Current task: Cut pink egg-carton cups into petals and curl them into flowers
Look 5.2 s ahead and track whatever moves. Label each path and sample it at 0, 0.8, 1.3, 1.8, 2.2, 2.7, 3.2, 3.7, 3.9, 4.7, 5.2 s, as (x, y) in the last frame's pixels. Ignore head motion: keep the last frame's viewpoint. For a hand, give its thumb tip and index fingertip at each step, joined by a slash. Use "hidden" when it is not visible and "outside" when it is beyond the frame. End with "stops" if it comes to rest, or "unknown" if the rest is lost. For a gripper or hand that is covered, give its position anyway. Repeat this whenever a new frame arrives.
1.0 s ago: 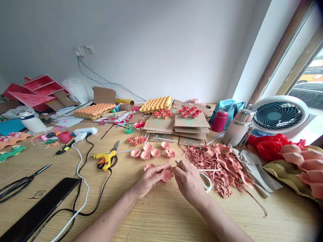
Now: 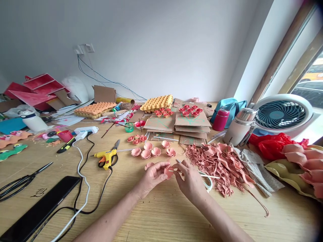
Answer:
pink egg-carton flower cup: (168, 172) (168, 176) (168, 176) (168, 178) (168, 179) (168, 180) (168, 180) (168, 180) (168, 179) (166, 172) (167, 173)
left hand: (169, 175)/(170, 164) (169, 174)/(171, 167) (169, 173)/(169, 173) (169, 174)/(168, 174) (169, 174)/(168, 174) (170, 174)/(170, 172) (170, 176)/(170, 171) (169, 177)/(169, 171) (169, 175)/(170, 169) stops
right hand: (177, 172)/(171, 170) (176, 173)/(170, 171) (175, 173)/(169, 171) (174, 173)/(170, 175) (173, 174)/(169, 176) (173, 175)/(167, 176) (173, 175)/(169, 175) (172, 175)/(169, 178) (172, 174)/(169, 174) stops

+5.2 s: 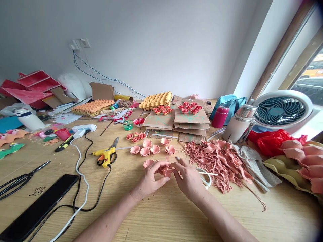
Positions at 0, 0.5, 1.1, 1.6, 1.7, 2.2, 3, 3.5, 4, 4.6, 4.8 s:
left hand: (168, 178)/(170, 165) (169, 177)/(169, 164) (169, 176)/(170, 164) (171, 174)/(171, 165) (171, 175)/(171, 165) (171, 174)/(171, 166) (171, 174)/(170, 167) (172, 176)/(168, 174) (171, 175)/(168, 170) stops

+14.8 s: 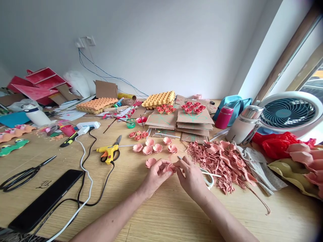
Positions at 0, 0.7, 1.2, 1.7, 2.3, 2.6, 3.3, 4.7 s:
pink egg-carton flower cup: (170, 169) (169, 167) (170, 168) (171, 168) (155, 161) (152, 163) (151, 161) (166, 157)
pink egg-carton flower cup: (150, 163) (150, 163) (150, 163) (150, 163) (146, 159) (144, 157) (150, 159) (166, 156)
left hand: (175, 171)/(172, 166) (174, 170)/(172, 165) (173, 171)/(171, 165) (173, 172)/(174, 163) (156, 157)/(158, 157) (149, 158)/(150, 160) (155, 162)/(155, 156) (160, 150)/(164, 146)
right hand: (177, 167)/(174, 169) (177, 166)/(174, 169) (178, 168)/(174, 168) (178, 167)/(174, 167) (177, 167)/(173, 162) (177, 167)/(173, 165) (176, 168)/(172, 168) (176, 168)/(176, 172)

